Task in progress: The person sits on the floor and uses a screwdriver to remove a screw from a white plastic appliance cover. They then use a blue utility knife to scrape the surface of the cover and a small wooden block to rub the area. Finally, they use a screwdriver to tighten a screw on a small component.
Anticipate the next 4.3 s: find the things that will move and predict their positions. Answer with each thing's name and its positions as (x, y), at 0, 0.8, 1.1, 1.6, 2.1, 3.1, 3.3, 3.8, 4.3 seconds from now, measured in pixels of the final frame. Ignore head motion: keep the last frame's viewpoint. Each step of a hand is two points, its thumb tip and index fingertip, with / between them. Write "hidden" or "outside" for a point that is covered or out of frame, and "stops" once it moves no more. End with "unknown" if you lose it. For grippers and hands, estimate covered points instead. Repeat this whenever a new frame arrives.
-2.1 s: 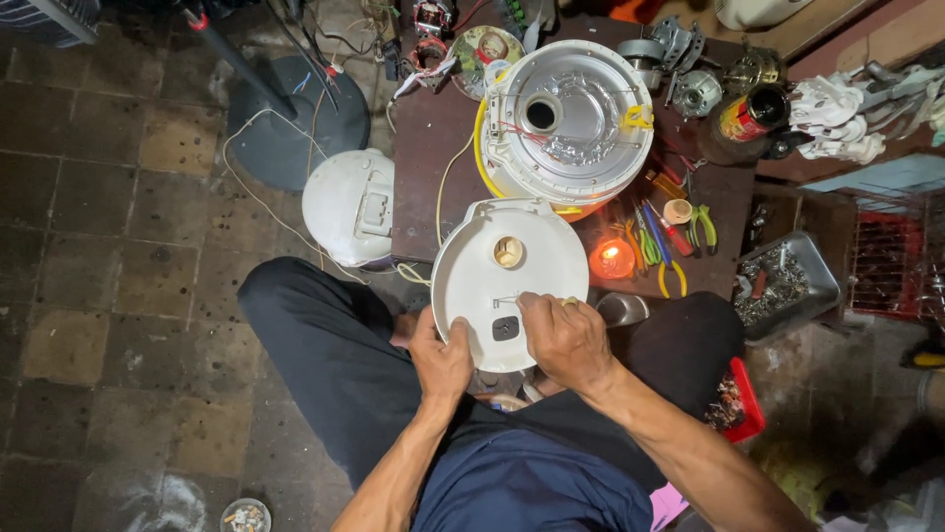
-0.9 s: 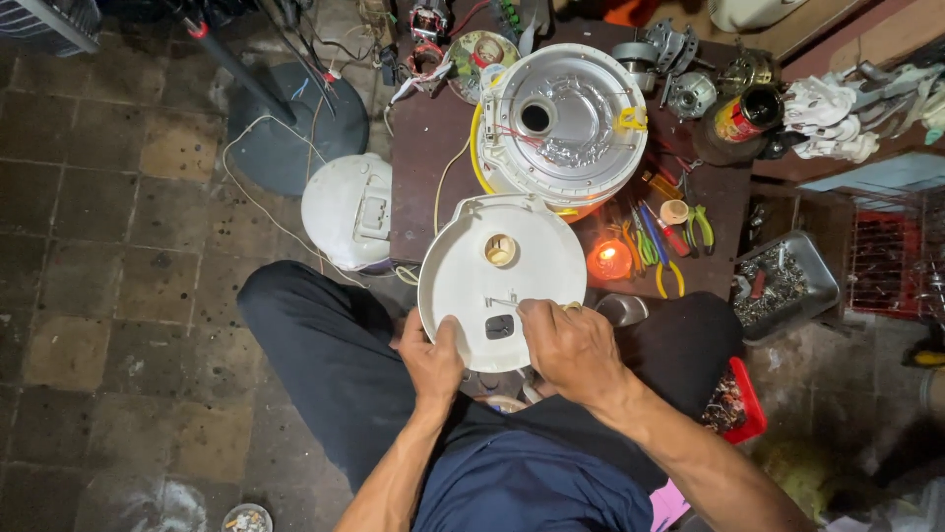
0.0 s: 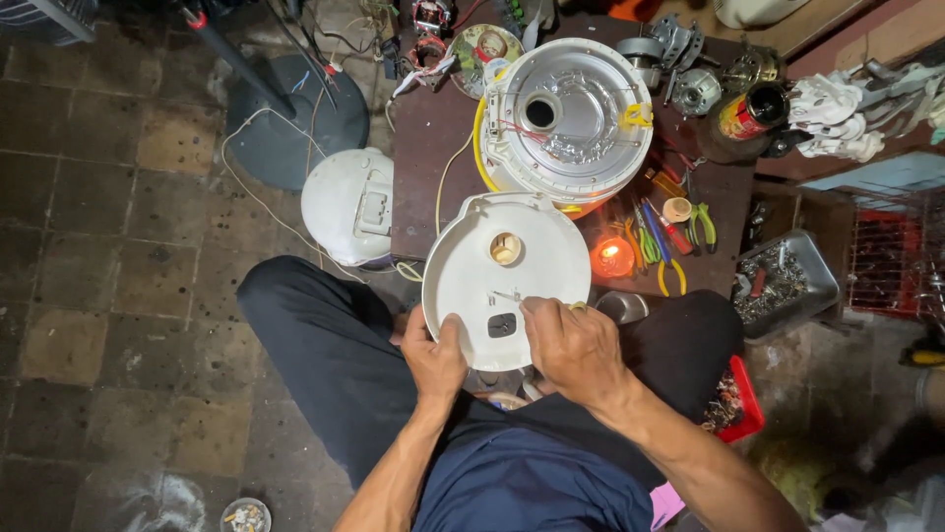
white round plastic cover: (506, 281) (508, 282) (500, 279) (487, 271) (397, 248) (269, 231) (259, 238) (289, 227) (361, 248)
thin metal rod: (509, 297) (506, 304) (513, 298) (589, 301) (529, 257) (460, 207) (447, 145) (458, 136) (471, 125)
left hand: (453, 320)/(447, 306) (452, 319)/(447, 303) (447, 320)/(440, 306) (436, 316)/(428, 297) (386, 309)/(379, 299) (277, 293)/(242, 280) (264, 296)/(229, 283) (302, 280)/(270, 258) (344, 302)/(323, 283)
right hand: (520, 308)/(544, 329) (529, 321)/(533, 332) (535, 318)/(545, 321) (625, 330)/(636, 318) (921, 354)/(908, 352) (468, 229)/(481, 245) (442, 163)/(443, 167) (508, 323)/(503, 330) (660, 245)/(668, 232)

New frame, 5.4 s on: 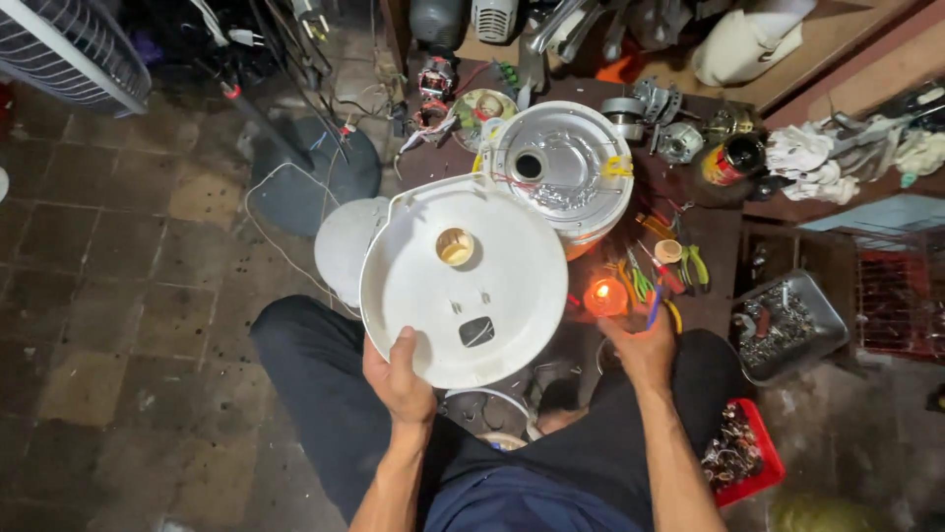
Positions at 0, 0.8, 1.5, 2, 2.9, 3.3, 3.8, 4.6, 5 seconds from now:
white round plastic cover: (464, 281) (442, 290) (387, 294) (395, 307) (493, 268) (501, 287) (503, 290) (512, 287) (512, 289)
small round oil lamp: (605, 297) (620, 297) (672, 346) (743, 241) (715, 234) stops
blue utility knife: (654, 306) (660, 300) (746, 352) (777, 242) (673, 321) (527, 358) (520, 358) (512, 350) (502, 347)
left hand: (407, 322)/(399, 307) (390, 345)/(379, 314) (361, 333)/(343, 319) (368, 349)/(349, 333) (449, 314)/(423, 298) (447, 347)/(424, 321) (447, 357)/(418, 325) (452, 355)/(433, 329) (445, 360)/(442, 349)
right hand: (610, 318)/(642, 304) (608, 310)/(659, 289) (656, 368)/(738, 325) (723, 239)/(786, 239) (668, 337)/(660, 329) (542, 387)/(541, 356) (531, 383)/(538, 359) (527, 377)/(532, 353) (520, 375)/(520, 352)

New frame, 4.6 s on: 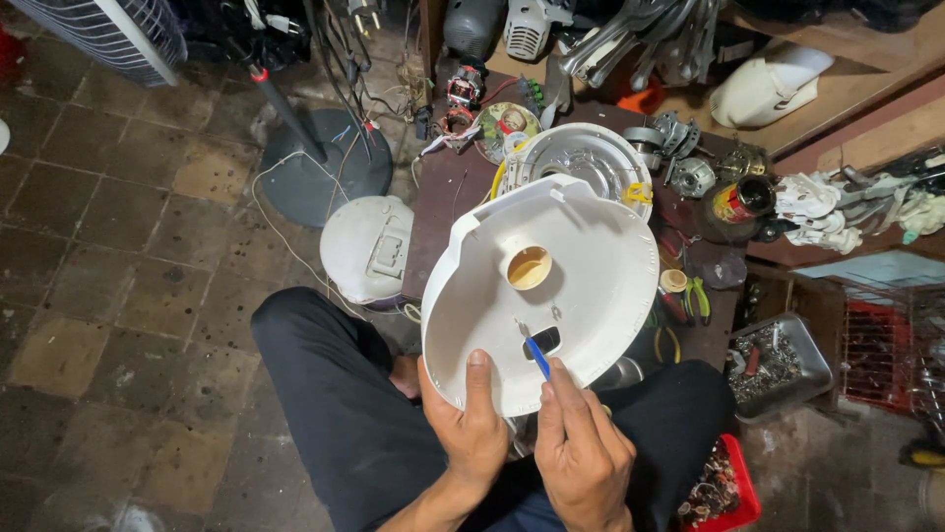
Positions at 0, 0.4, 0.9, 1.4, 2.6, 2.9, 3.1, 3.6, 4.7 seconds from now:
blue utility knife: (539, 358) (530, 353) (520, 353) (533, 356) (528, 354) (540, 353) (529, 352) (527, 352) (553, 367)
left hand: (474, 357)/(454, 330) (464, 362)/(460, 351) (456, 361)/(451, 350) (455, 351)/(441, 316) (458, 360)/(457, 350) (457, 350)/(444, 328) (454, 353)/(447, 336) (458, 361)/(450, 347) (455, 359)/(445, 332)
right hand: (549, 386)/(556, 362) (541, 383)/(545, 360) (537, 384)/(532, 356) (543, 384)/(549, 358) (538, 391)/(539, 359) (551, 384)/(556, 358) (543, 380)/(544, 359) (541, 380)/(542, 359) (563, 391)/(559, 362)

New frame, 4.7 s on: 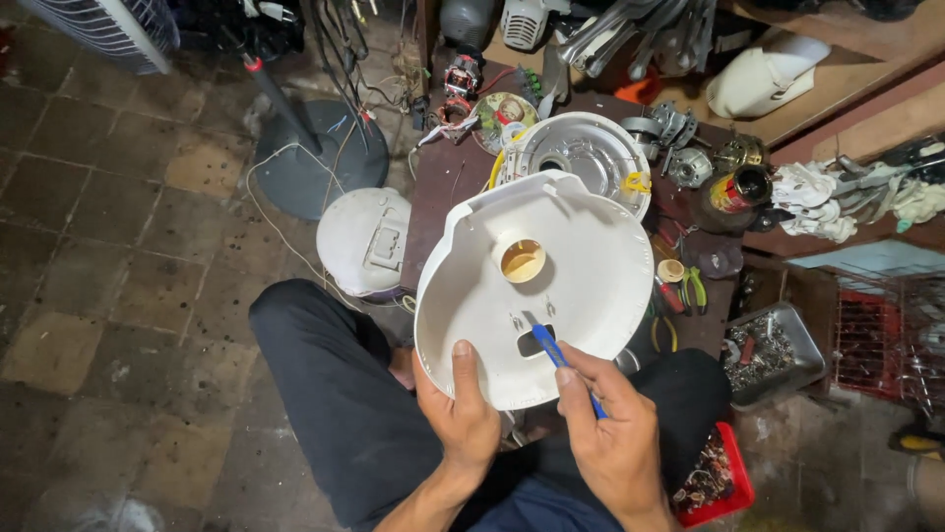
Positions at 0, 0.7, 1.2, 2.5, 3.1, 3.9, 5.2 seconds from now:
white round plastic cover: (533, 293) (527, 293) (524, 291) (526, 293) (539, 298) (485, 279) (511, 302)
blue utility knife: (555, 355) (530, 351) (529, 344) (561, 363) (564, 343) (564, 349) (537, 332)
left hand: (457, 347)/(446, 321) (454, 353)/(437, 321) (455, 353)/(444, 335) (455, 348)/(440, 318) (467, 354)/(457, 332) (429, 341)/(399, 306) (440, 366)/(431, 354)
right hand: (565, 378)/(560, 350) (545, 383)/(544, 354) (543, 375)/(541, 349) (566, 387)/(571, 363) (524, 336)/(555, 308) (574, 379)/(568, 354) (543, 367)/(545, 332)

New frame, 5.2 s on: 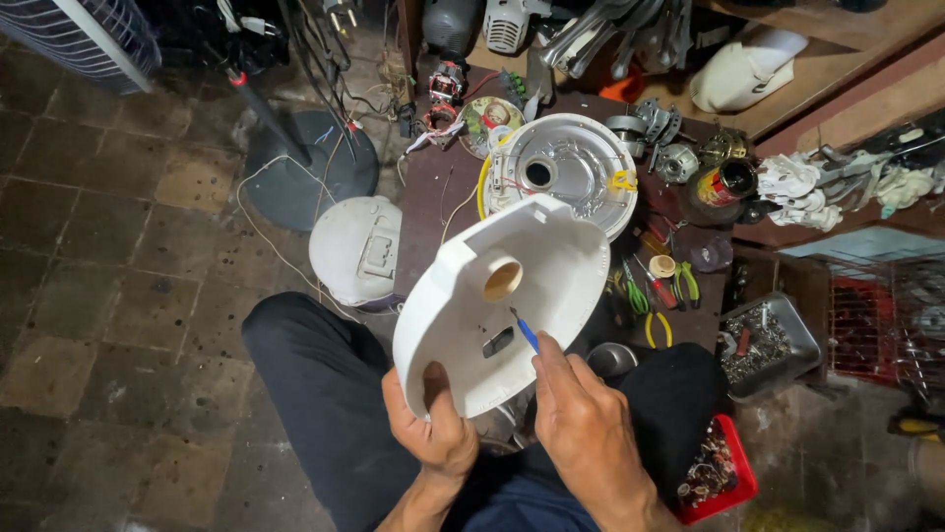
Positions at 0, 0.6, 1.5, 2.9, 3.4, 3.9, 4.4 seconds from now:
white round plastic cover: (502, 306) (498, 289) (494, 293) (515, 304) (545, 316) (519, 303) (499, 294)
blue utility knife: (529, 335) (555, 335) (528, 328) (566, 333) (598, 332) (634, 362) (567, 348)
left hand: (434, 373)/(425, 361) (433, 357)/(398, 322) (432, 365)/(400, 333) (438, 366)/(433, 355) (475, 371)/(459, 349) (443, 352)/(436, 339) (433, 348)/(420, 314)
right hand: (536, 370)/(536, 334) (559, 366)/(565, 331) (532, 359)/(544, 326) (583, 357)/(574, 328) (549, 338)/(571, 316) (582, 338)/(602, 341) (571, 374)/(572, 329)

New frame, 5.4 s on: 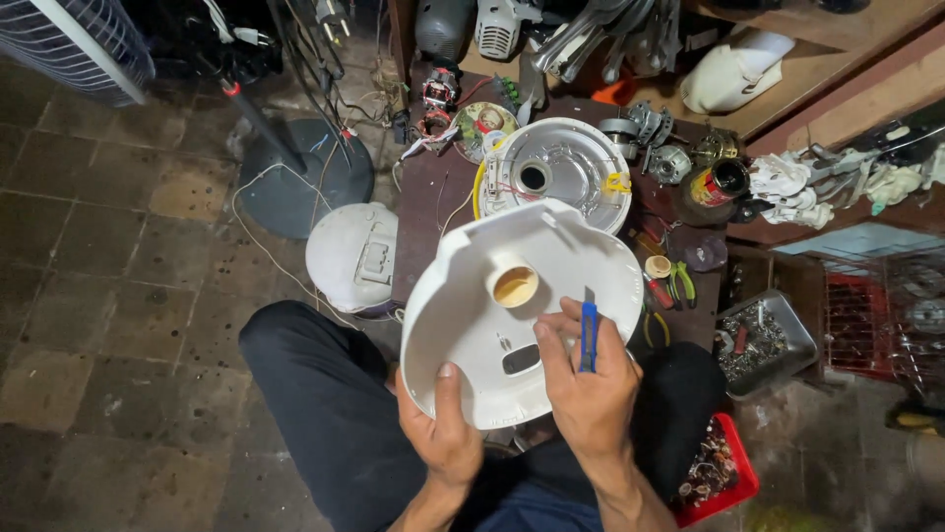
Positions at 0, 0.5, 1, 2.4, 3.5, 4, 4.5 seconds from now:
white round plastic cover: (521, 312) (327, 307) (335, 309) (497, 304) stops
blue utility knife: (588, 334) (619, 297) hidden hidden hidden hidden hidden
small beige plastic latch: (478, 293) (478, 293) (478, 293) (493, 336) (499, 344) stops
left hand: (443, 369)/(432, 340) (320, 366)/(293, 349) (312, 362)/(290, 348) (436, 336)/(438, 337) (430, 342)/(431, 320) (431, 343)/(432, 319) (430, 341)/(438, 341)
right hand: (542, 329)/(561, 319) (623, 311)/(611, 316) (575, 298)/(569, 299) (497, 338)/(502, 316) (513, 347)/(520, 340) (516, 348)/(513, 339) (510, 347)/(509, 338)

